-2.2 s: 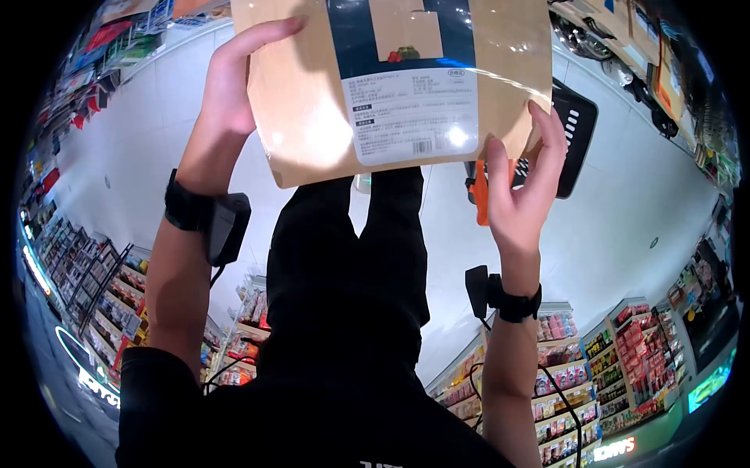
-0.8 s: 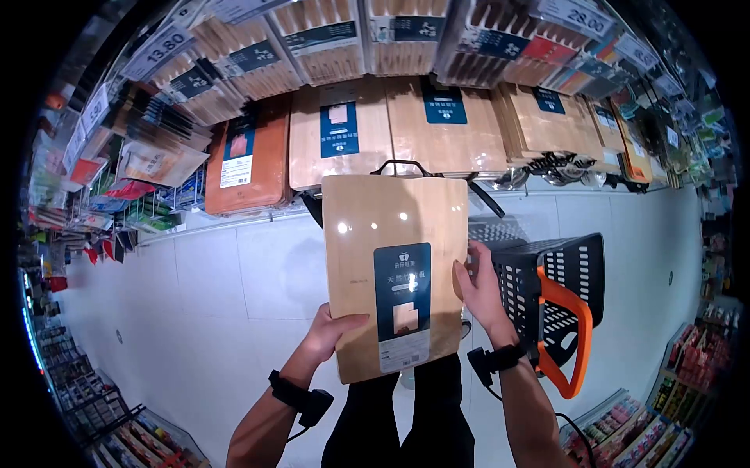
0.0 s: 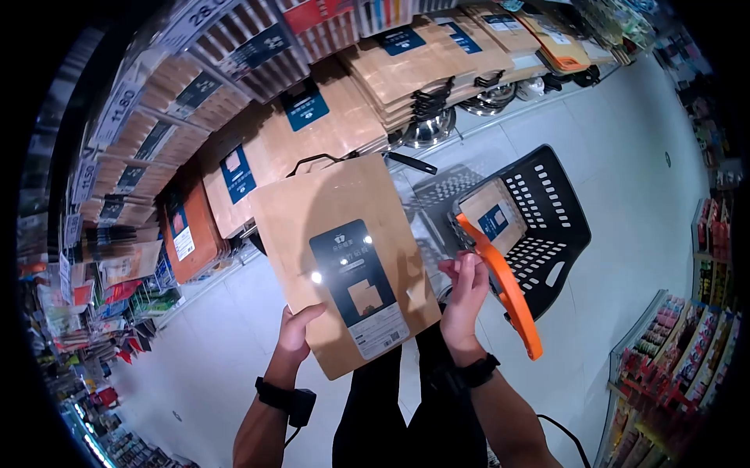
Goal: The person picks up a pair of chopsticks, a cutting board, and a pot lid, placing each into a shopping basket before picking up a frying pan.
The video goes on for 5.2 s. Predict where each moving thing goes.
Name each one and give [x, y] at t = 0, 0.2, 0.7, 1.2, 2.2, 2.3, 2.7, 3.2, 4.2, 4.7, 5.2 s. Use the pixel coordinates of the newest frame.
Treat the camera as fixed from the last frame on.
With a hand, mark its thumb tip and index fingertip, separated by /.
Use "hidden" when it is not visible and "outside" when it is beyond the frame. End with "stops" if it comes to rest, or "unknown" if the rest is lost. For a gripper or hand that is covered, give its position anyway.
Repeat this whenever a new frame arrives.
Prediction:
bamboo cutting board with blue label: [346, 260] [357, 258] [396, 228] [459, 202] [444, 221] [438, 224] [459, 241] [495, 268] [467, 249] [470, 241] [485, 220]
black shopping basket with orange handle: [521, 228] [523, 232] [543, 201] [561, 161] [558, 153] stops
left hand: [321, 307]/[324, 291] [335, 300]/[337, 283] [383, 264]/[382, 250] [468, 231]/[458, 221] [426, 232]/[423, 228] [419, 232]/[416, 226] [449, 252]/[443, 246] [490, 282]/[485, 276] [450, 238]/[447, 254] [468, 202]/[452, 210] [502, 163]/[494, 143]
right hand: [469, 256]/[460, 253] [506, 254]/[497, 255] [554, 191]/[546, 191] [594, 156]/[582, 150] [537, 187]/[548, 185] [516, 203]/[528, 201] [510, 226]/[508, 227] [540, 263]/[531, 263] [514, 248]/[509, 248] [530, 233]/[517, 228] [538, 252]/[530, 238]

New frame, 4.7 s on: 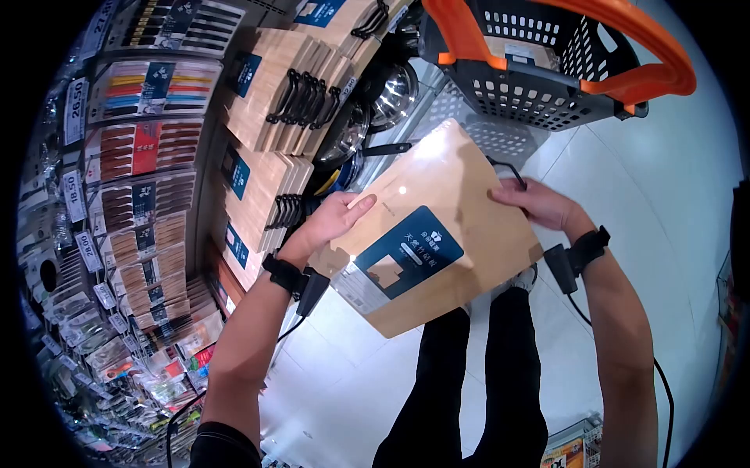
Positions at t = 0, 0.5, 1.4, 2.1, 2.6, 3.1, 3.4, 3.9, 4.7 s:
bamboo cutting board with blue label: [431, 232] [392, 216] [330, 153] [252, 104] [248, 84] [263, 75] [263, 75] [276, 121] [276, 121]
left hand: [373, 199]/[375, 212] [328, 149]/[315, 126] [224, 184]/[232, 178] [278, 170]/[246, 139] [260, 145]/[237, 120] [264, 131]/[233, 129] [264, 128]/[233, 130] [372, 203]/[364, 187] [409, 194]/[407, 186]
right hand: [493, 197]/[485, 190] [488, 239]/[477, 214] [388, 189]/[385, 169] [275, 122]/[284, 121] [283, 50]/[293, 33] [285, 44]/[292, 24] [288, 43]/[291, 23] [394, 145]/[396, 146] [375, 157]/[378, 155]

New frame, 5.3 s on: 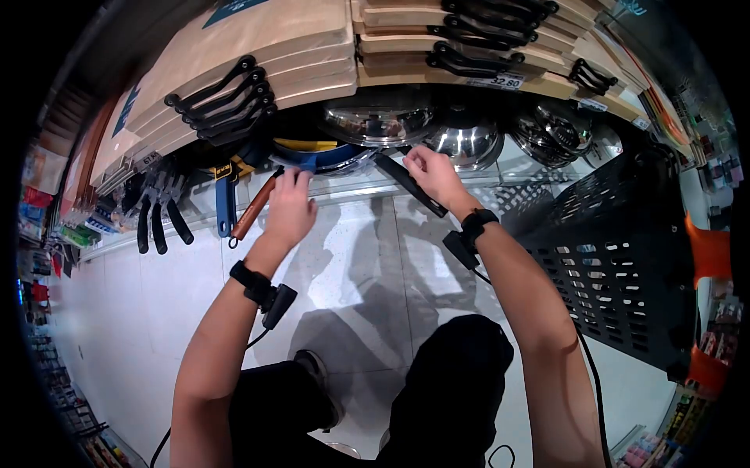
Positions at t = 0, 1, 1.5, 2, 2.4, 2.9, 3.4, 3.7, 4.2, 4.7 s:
black shopping basket with orange handle: [609, 257] [627, 254] [633, 255] [640, 267] [614, 263] stops
steel pot lid with black knob: [377, 117] [377, 117] [377, 117] [377, 117] [377, 117] [391, 112] [388, 104] [380, 103] [397, 111] [411, 146]
left hand: [309, 201]/[311, 176] [424, 132]/[421, 104] [462, 172]/[473, 137] [406, 165]/[418, 131] [380, 158]/[389, 126] [406, 103]/[392, 76] [405, 59]/[393, 41] [390, 61]/[374, 50] [410, 66]/[389, 48] [426, 105]/[403, 96]
right hand: [407, 162]/[413, 162] [547, 226]/[551, 213] [553, 225]/[559, 221] [579, 237]/[580, 236] [514, 174]/[513, 163] [493, 194]/[506, 166] [491, 212]/[503, 183] [484, 217]/[494, 191] [480, 206]/[492, 183] [488, 175]/[480, 175]

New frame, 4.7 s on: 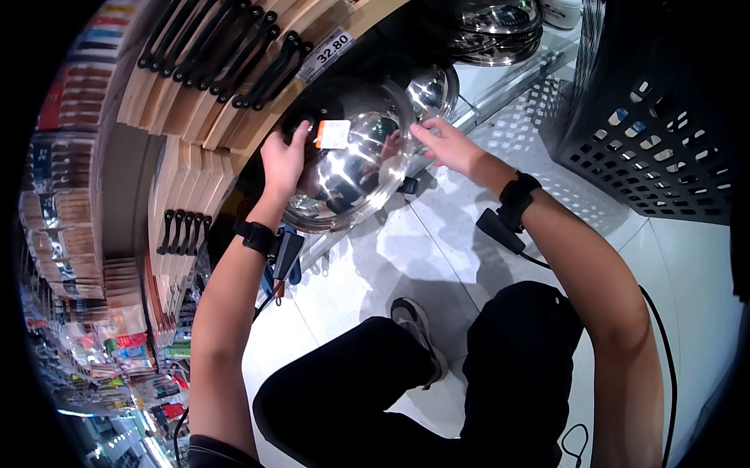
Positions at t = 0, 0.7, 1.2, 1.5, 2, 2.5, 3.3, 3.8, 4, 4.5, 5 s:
steel pot lid with black knob: [346, 152] [392, 188] [424, 182] [445, 167] [373, 155] [436, 181] [415, 201] [346, 193] [343, 184] [373, 151] [396, 128]
left hand: [307, 123]/[294, 128] [345, 163]/[338, 134] [388, 150]/[363, 134] [388, 145]/[365, 132] [352, 131]/[373, 134] [363, 137]/[377, 136] [390, 161]/[368, 142] [317, 164]/[299, 153] [312, 148]/[293, 140] [345, 111]/[322, 106] [373, 89]/[350, 78]
right hand: [413, 128]/[424, 128] [476, 127]/[471, 148] [519, 121]/[512, 147] [534, 103]/[524, 127] [532, 104]/[513, 120] [553, 102]/[523, 121] [521, 157]/[507, 166] [529, 167]/[521, 166] [516, 166]/[511, 168] [488, 137]/[488, 141] [472, 159]/[477, 152]

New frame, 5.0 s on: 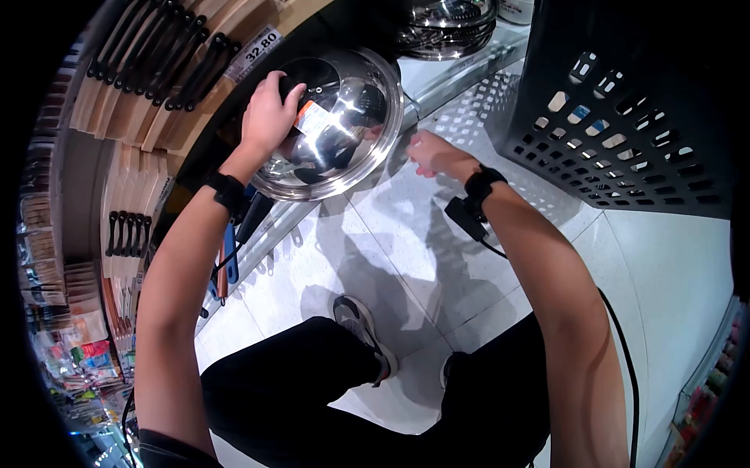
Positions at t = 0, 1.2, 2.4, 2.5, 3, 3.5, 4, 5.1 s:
steel pot lid with black knob: [326, 123] [347, 92] [344, 85] [343, 85] [344, 96] [346, 98] [338, 103] [338, 103]
blue frying pan with yellow sleeve: hidden hidden [255, 175] [255, 175] [255, 175] [255, 175] [255, 175] [221, 192]
left hand: [301, 85]/[282, 75] [327, 53]/[312, 44] [328, 49]/[318, 38] [324, 55]/[315, 44] [322, 67]/[312, 58] [308, 79]/[303, 66] [273, 156]/[275, 144] [256, 222]/[255, 230]
right hand: [406, 152]/[413, 146] [422, 151]/[423, 152] [410, 146]/[411, 148] [409, 147]/[410, 149] [408, 150]/[410, 151] [380, 155]/[380, 126] [320, 151]/[331, 153] [295, 170]/[313, 187]

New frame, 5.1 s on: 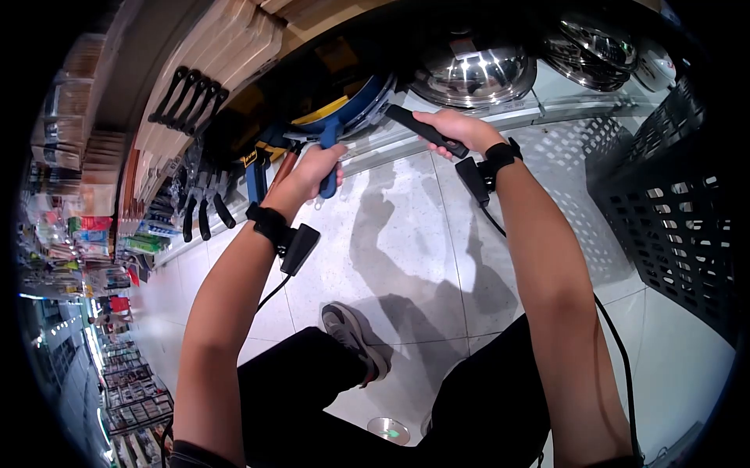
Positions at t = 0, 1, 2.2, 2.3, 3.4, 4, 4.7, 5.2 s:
blue frying pan with yellow sleeve: [328, 99] [313, 100] [293, 115] [291, 112] [270, 145] [299, 115] [246, 134] [248, 134]
left hand: [347, 149]/[340, 158] [288, 179]/[282, 169] [258, 216]/[265, 204] [241, 221]/[242, 209] [252, 211]/[243, 201] stops
right hand: [416, 114]/[427, 140] [325, 134]/[331, 139] [363, 125]/[372, 124] [364, 124]/[373, 122] [277, 222]/[261, 210] [376, 144]/[375, 115] [296, 176]/[313, 177] [303, 172]/[307, 171]

